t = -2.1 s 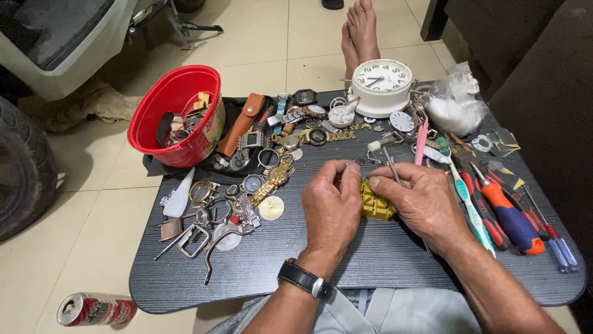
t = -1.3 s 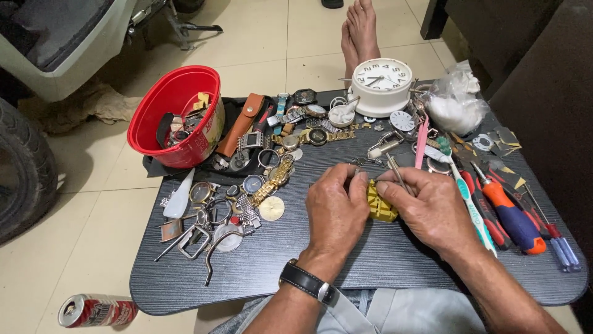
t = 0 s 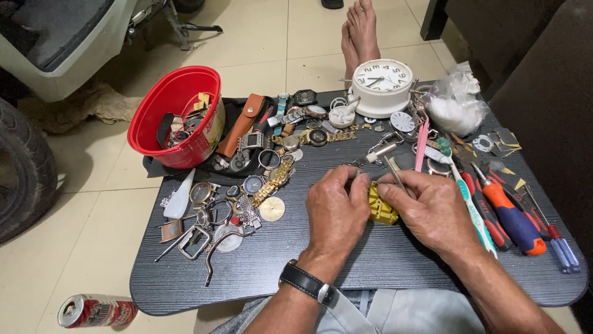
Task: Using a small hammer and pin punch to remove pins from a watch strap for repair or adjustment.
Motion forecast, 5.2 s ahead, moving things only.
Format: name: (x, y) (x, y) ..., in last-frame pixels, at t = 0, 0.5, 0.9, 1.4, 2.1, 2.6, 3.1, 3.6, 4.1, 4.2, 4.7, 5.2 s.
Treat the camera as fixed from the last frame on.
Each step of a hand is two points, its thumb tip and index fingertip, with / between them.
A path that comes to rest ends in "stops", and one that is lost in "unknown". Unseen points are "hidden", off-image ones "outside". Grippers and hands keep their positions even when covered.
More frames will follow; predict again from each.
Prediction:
small metal hammer: (395, 173) (407, 167) (407, 167) (408, 168) (410, 166) (410, 166) (406, 169) stops
left hand: (360, 178)/(361, 176) (356, 174)/(357, 172) (359, 170)/(357, 164) (352, 164)/(353, 164) (373, 166)/(370, 166) (370, 165)/(368, 165) stops

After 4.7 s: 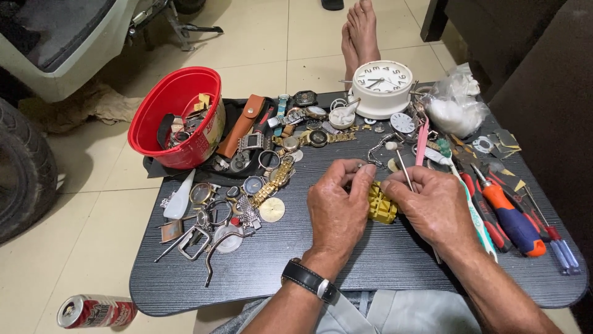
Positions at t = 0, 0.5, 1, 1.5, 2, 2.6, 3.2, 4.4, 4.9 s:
dark metal-strap wristwatch: hidden hidden (317, 187) hidden hidden (341, 170) (352, 166) stops
left hand: (367, 166)/(365, 167) (368, 166)/(366, 165) (372, 172)/(370, 170) (366, 167)/(364, 168) (368, 166)/(365, 168) (383, 174)/(379, 168) (388, 178)/(384, 174) (357, 168)/(359, 162) (353, 171)/(349, 150)

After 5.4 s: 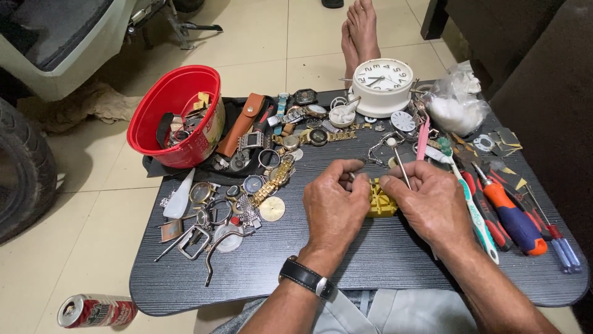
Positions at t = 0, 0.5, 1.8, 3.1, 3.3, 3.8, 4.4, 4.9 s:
steel pin punch: (352, 175) (353, 175) (352, 178) (350, 179) (350, 180) (350, 179) (342, 160) (351, 164)
left hand: (361, 179)/(361, 167) (362, 180)/(361, 168) (365, 182)/(358, 168) (358, 184)/(360, 169) (358, 185)/(360, 168) (357, 183)/(359, 168) (347, 168)/(329, 142) (359, 171)/(361, 168)

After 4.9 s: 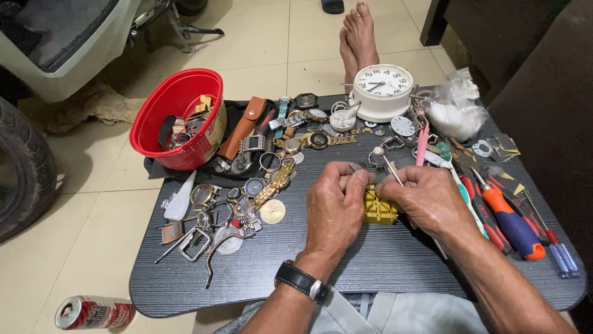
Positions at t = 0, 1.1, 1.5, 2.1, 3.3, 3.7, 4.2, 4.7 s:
small metal hammer: (393, 172) (395, 172) (394, 172) (395, 172) (425, 158) (409, 176) (422, 164) (415, 167)
dark metal-strap wristwatch: hidden hidden hidden (320, 189) (347, 173) stops
steel pin punch: (353, 167) (357, 169) (357, 169) hidden (380, 174) stops
left hand: (361, 174)/(362, 172) (362, 174)/(363, 175) (362, 175)/(363, 175) (370, 178)/(371, 175) (378, 185)/(377, 177) stops
right hand: (385, 195)/(385, 192) (387, 193)/(387, 191) (387, 192)/(387, 189) (386, 194)/(387, 190) (435, 183)/(431, 169) (416, 198)/(414, 184) (428, 188)/(426, 171) (424, 189)/(423, 172)

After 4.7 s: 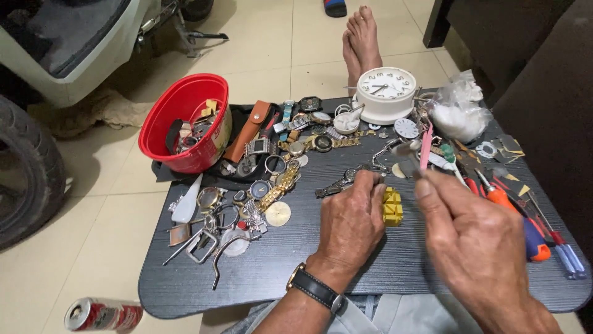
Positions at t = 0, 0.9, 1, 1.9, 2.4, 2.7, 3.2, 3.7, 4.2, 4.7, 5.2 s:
small metal hammer: (416, 169) (406, 177) (415, 170) (398, 188) (397, 188) (417, 163) (423, 165) (418, 172) stops
dark metal-strap wristwatch: (348, 176) (348, 177) (347, 179) (347, 177) (346, 176) (346, 175) (344, 178) (362, 171) stops
left hand: (380, 188)/(377, 184) (380, 187)/(377, 182) (379, 188)/(376, 185) (379, 188)/(376, 185) (377, 188)/(375, 186) (380, 185)/(376, 183) (376, 186)/(374, 184) (366, 183)/(367, 178) (358, 181)/(361, 174) (361, 181)/(364, 178) (363, 180)/(366, 177)
right hand: (425, 191)/(424, 174) (414, 200)/(413, 191) (422, 194)/(415, 190) (410, 214)/(405, 204) (405, 212)/(401, 201) (427, 189)/(419, 187) (420, 182)/(408, 201) (411, 188)/(402, 202) (409, 189)/(402, 202) (404, 193)/(400, 196) (404, 192)/(399, 196)

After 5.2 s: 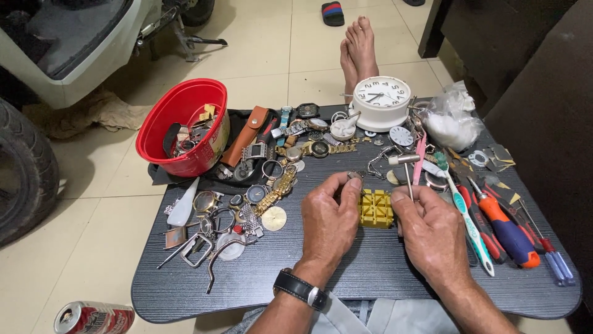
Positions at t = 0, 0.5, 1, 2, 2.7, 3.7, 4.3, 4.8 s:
right hand: (398, 198)/(393, 202) (398, 198)/(393, 201) (394, 200)/(393, 200) (381, 202)/(388, 198) (377, 197)/(391, 196) stops

